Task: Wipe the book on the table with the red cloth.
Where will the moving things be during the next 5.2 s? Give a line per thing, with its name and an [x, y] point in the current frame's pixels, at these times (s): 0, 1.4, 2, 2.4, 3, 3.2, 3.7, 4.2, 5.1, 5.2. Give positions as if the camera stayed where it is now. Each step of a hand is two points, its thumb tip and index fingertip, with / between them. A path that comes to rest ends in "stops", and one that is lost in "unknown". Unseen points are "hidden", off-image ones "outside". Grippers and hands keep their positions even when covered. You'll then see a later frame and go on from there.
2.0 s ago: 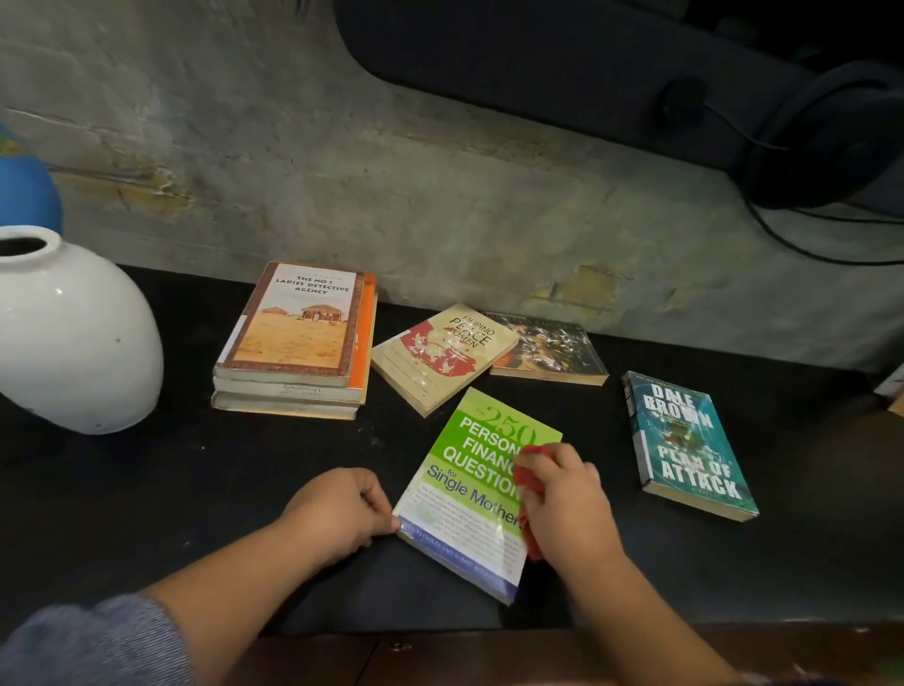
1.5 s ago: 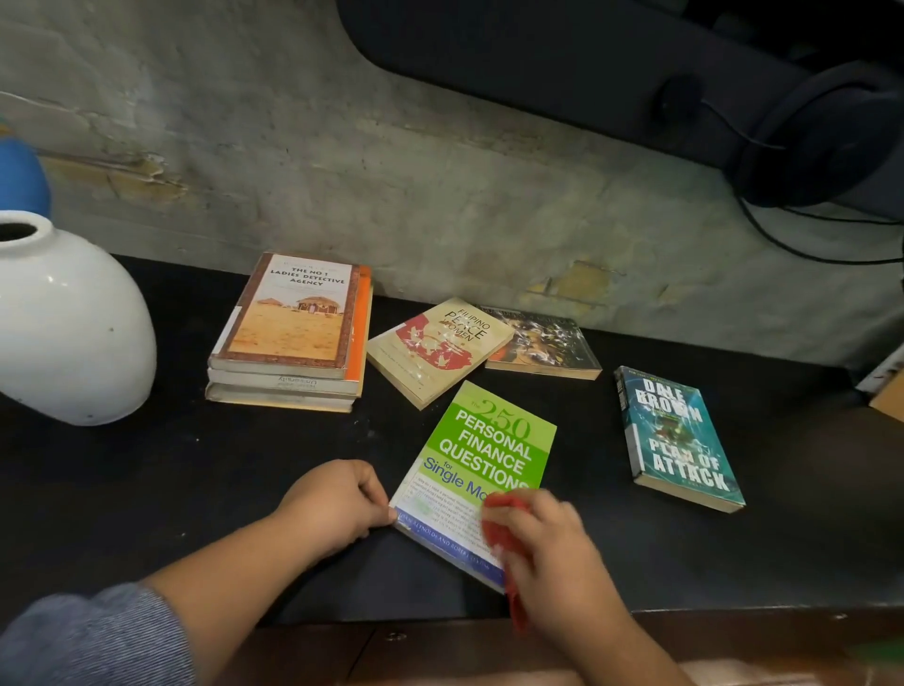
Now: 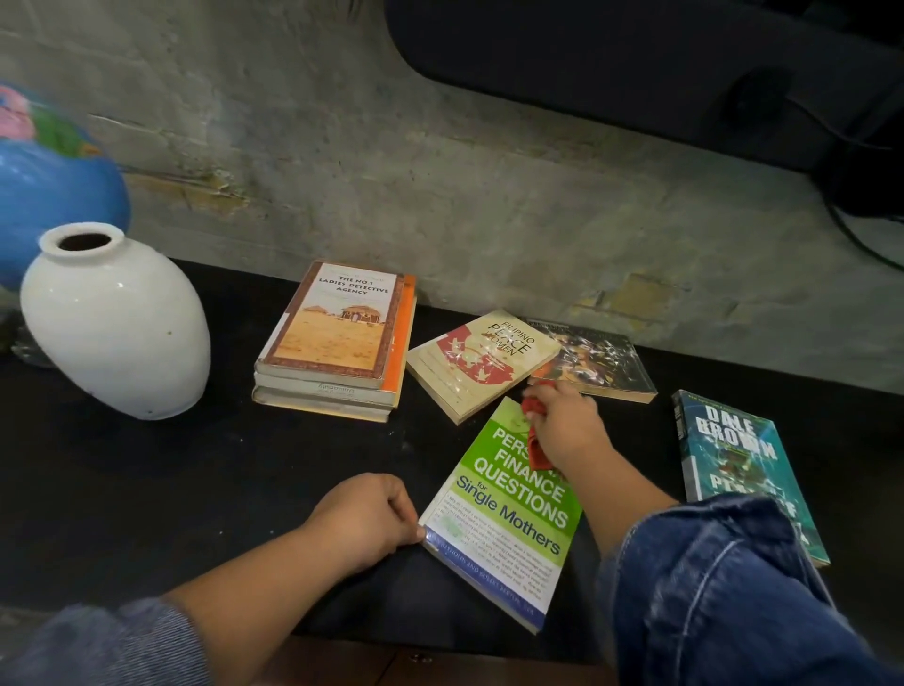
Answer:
green Personal Finance Questions book: [506, 509] [512, 503] [466, 397] [356, 313] [336, 306] stops
red cloth: [537, 429] outside [501, 617] [408, 443] [394, 450] [395, 451] [392, 453] [550, 501] [850, 523] [843, 517]
beige Filipino Peace Women book: [483, 362] [483, 362] [483, 362] [483, 362] [483, 362] [483, 362] [483, 362] [483, 362] [512, 354] [512, 352]
left hand: [427, 532]/[412, 527] [436, 514]/[420, 522] [379, 441]/[396, 444] [282, 328]/[283, 327] [261, 343]/[264, 337] [260, 345]/[264, 345] [261, 345]/[260, 341] [422, 412]/[447, 401] [517, 403]/[493, 355] [511, 393]/[501, 352]
right hand: [529, 406]/[524, 386] [554, 608]/[549, 601] [487, 548]/[497, 487] [388, 384]/[391, 345] [368, 391]/[372, 346] [371, 392]/[375, 346] [371, 394]/[377, 346] [560, 447]/[548, 430] [858, 435]/[850, 449] [846, 434]/[841, 448]

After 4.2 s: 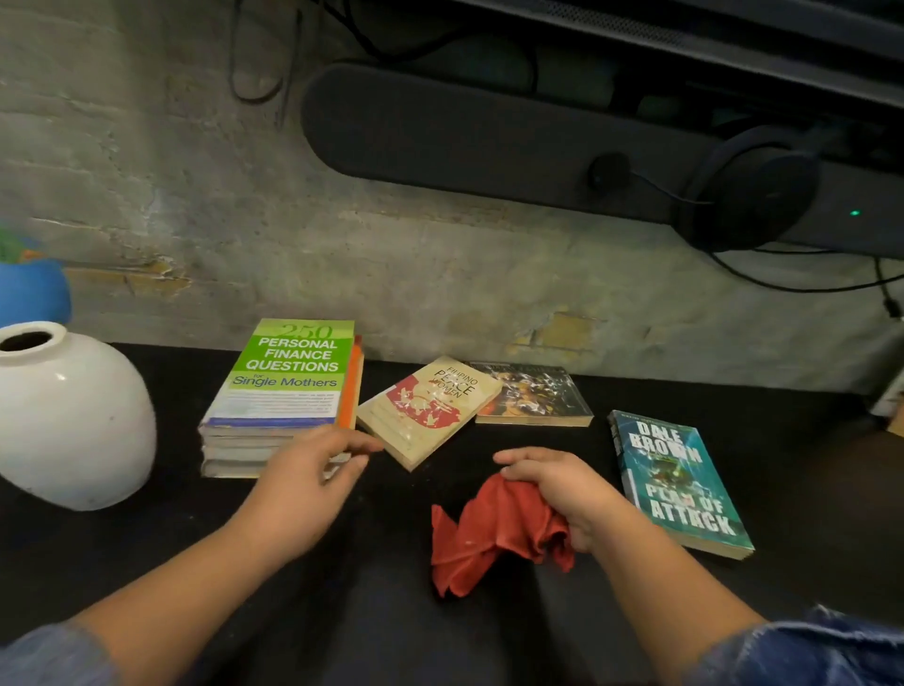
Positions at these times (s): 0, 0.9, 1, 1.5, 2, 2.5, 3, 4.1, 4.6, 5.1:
red cloth: [497, 530] [764, 510] [758, 506] [722, 481] [661, 490] [569, 516] [581, 458] [550, 489] [530, 483] [513, 466]
beige Filipino Peace Women book: [429, 407] [453, 397] [452, 395] [450, 396] [495, 455] [497, 484] [496, 487] stops
left hand: [367, 462]/[387, 448] [465, 443]/[439, 399] [459, 434]/[445, 396] [456, 431]/[447, 404] [513, 492]/[502, 471] [490, 542]/[408, 460] [491, 555]/[416, 462] stops
right hand: [500, 478]/[489, 463] [756, 431]/[752, 443] [747, 431]/[747, 444] [692, 416]/[675, 428] [637, 426]/[620, 425] [558, 496]/[533, 467] [572, 425]/[566, 406] [525, 460]/[498, 456] [514, 460]/[489, 451] [508, 445]/[483, 439]

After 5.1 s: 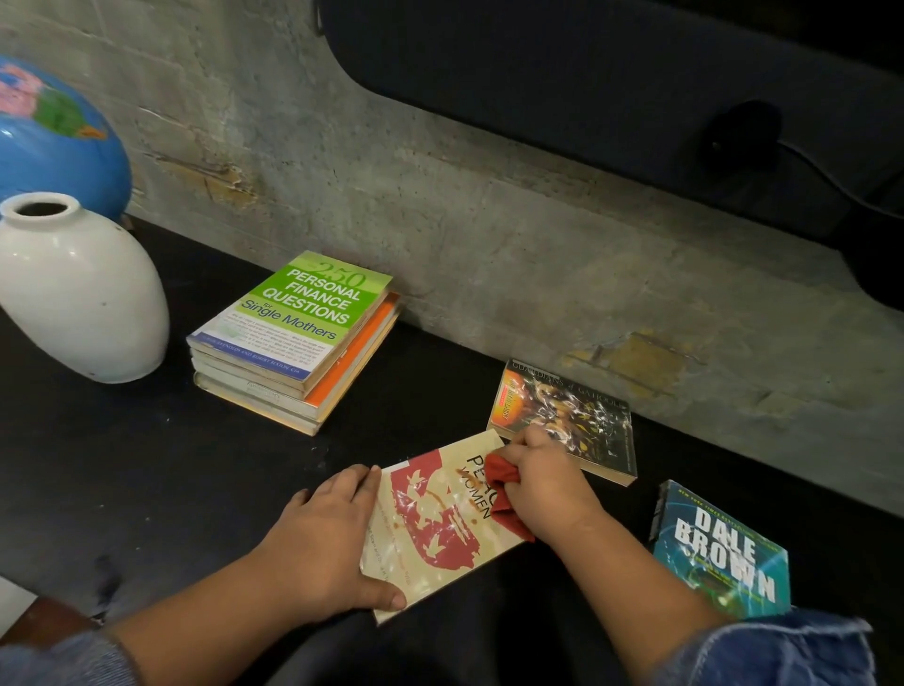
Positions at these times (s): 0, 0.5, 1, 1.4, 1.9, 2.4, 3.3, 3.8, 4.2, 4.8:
red cloth: [503, 498] [506, 510] [497, 509] [502, 507] [485, 511] [496, 510] [509, 556] [466, 594] [468, 580] [440, 614]
left hand: [408, 592]/[384, 455] [408, 592]/[384, 455] [408, 592]/[384, 455] [410, 591]/[384, 455] [409, 594]/[384, 456] [408, 592]/[383, 456] [409, 593]/[383, 457] [408, 593]/[382, 456] [395, 613]/[378, 457] [385, 610]/[380, 458]
right hand: [506, 471]/[482, 453] [489, 467]/[484, 456] [490, 493]/[472, 472] [488, 463]/[475, 446] [473, 473]/[459, 454] [483, 477]/[465, 466] [486, 512]/[472, 498] [449, 541]/[435, 524] [448, 528]/[440, 503] [410, 566]/[399, 544]

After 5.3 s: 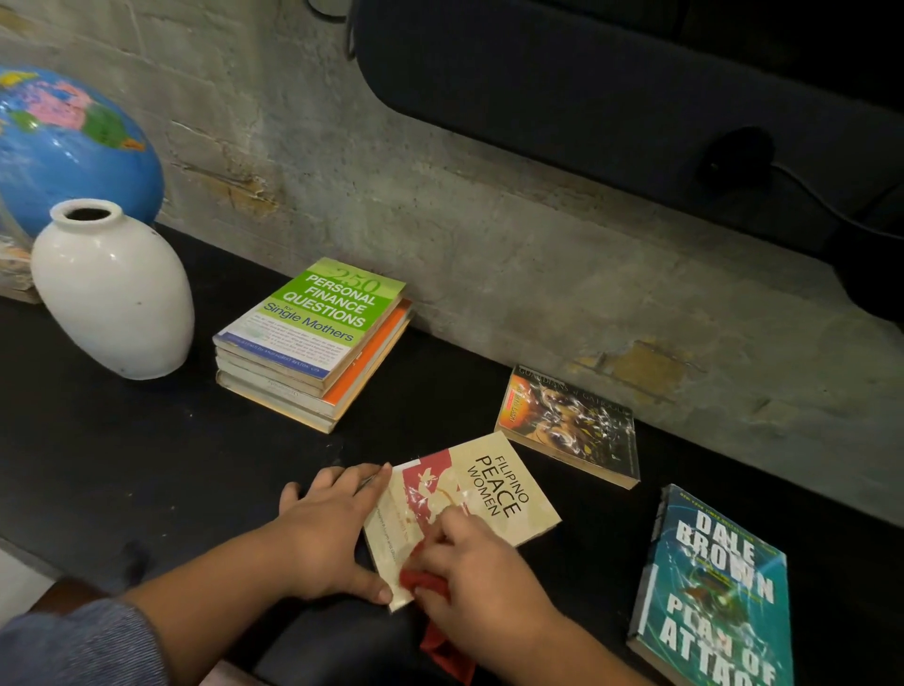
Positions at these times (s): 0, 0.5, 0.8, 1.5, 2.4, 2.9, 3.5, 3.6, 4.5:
red cloth: [434, 622] [506, 579] [508, 572] [510, 538] [467, 539] [470, 547] [471, 529] [448, 530] [435, 524]
left hand: [395, 592]/[392, 455] [393, 587]/[393, 455] [393, 586]/[393, 457] [392, 584]/[393, 454] [394, 584]/[394, 455] [392, 584]/[393, 454] [393, 585]/[394, 454] [392, 585]/[394, 454] [395, 566]/[394, 454]
right hand: [406, 577]/[394, 553] [469, 516]/[457, 499] [469, 510]/[456, 496] [477, 476]/[463, 463] [439, 493]/[421, 474] [446, 502]/[428, 487] [447, 485]/[430, 466] [432, 496]/[418, 469] [425, 492]/[405, 469]

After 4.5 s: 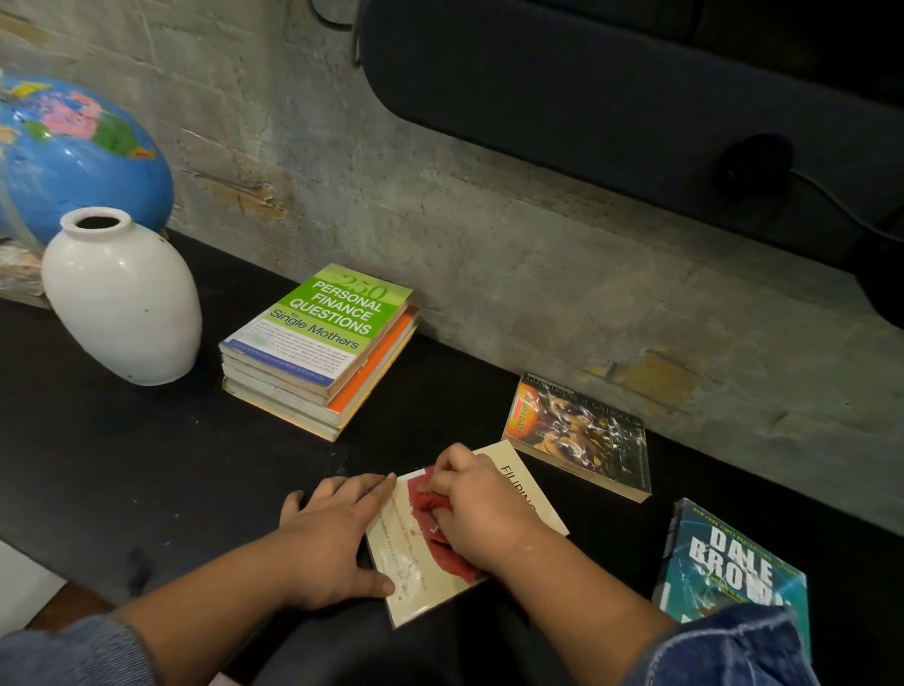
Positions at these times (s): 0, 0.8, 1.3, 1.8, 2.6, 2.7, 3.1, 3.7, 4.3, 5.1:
red cloth: [439, 536] [438, 592] [436, 585] [469, 593] [474, 609] [503, 567] [427, 578] [412, 529] [495, 532] [527, 590]
left hand: [398, 579]/[399, 464] [398, 581]/[399, 464] [386, 554]/[400, 463] [381, 549]/[398, 463] [395, 577]/[394, 462] [396, 575]/[391, 459] [399, 575]/[378, 466] [396, 566]/[377, 465] stops
right hand: [430, 504]/[409, 479] [417, 575]/[393, 564] [413, 550]/[392, 537] [447, 563]/[425, 547] [444, 551]/[425, 531] [478, 501]/[468, 468] [398, 525]/[380, 506] [402, 504]/[391, 462] [480, 481]/[474, 459] [507, 521]/[499, 499]

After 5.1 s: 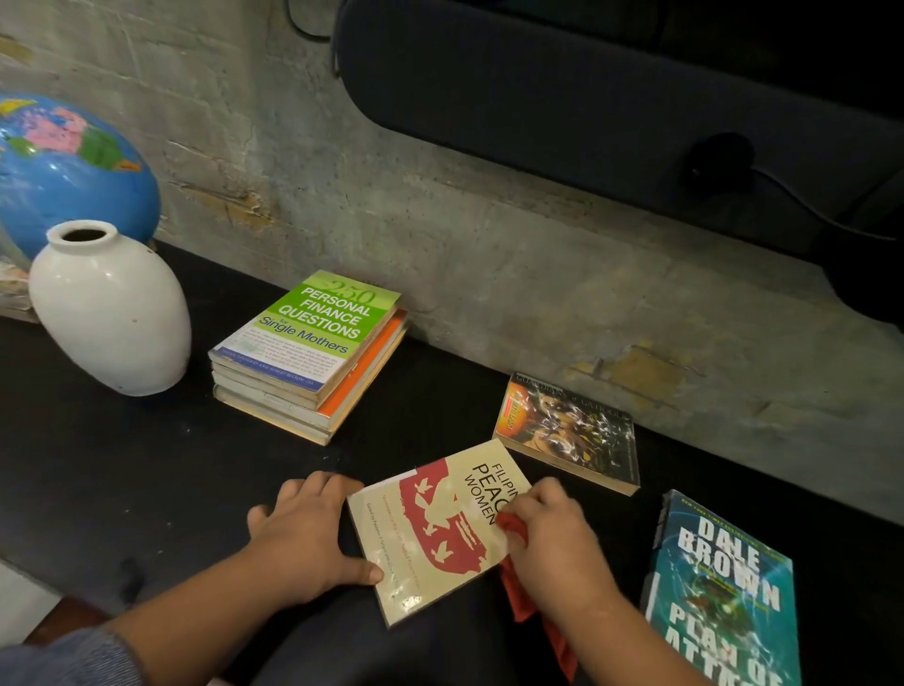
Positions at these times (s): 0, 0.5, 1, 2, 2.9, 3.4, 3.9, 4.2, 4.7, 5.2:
red cloth: [518, 584] [456, 617] [409, 652] [392, 583] [560, 549] [533, 626] [489, 600] [472, 593] [471, 584] [446, 566]
beige Filipino Peace Women book: [448, 528] [448, 528] [448, 522] [450, 526] [445, 526] [440, 523] [410, 473] [395, 465] [393, 454] [406, 426]
left hand: [386, 561]/[371, 469] [386, 562]/[369, 471] [384, 555]/[369, 471] [364, 511]/[370, 478] [373, 531]/[371, 473] [373, 539]/[362, 500] [352, 507]/[356, 463] [336, 495]/[337, 461] [332, 498]/[327, 478] [363, 500]/[368, 432]
right hand: [497, 518]/[489, 496] [429, 571]/[414, 557] [392, 617]/[369, 595] [377, 545]/[362, 523] [547, 486]/[533, 479] [507, 565]/[504, 567] [431, 552]/[449, 474] [413, 557]/[436, 464] [420, 527]/[435, 462] [422, 500]/[427, 447]

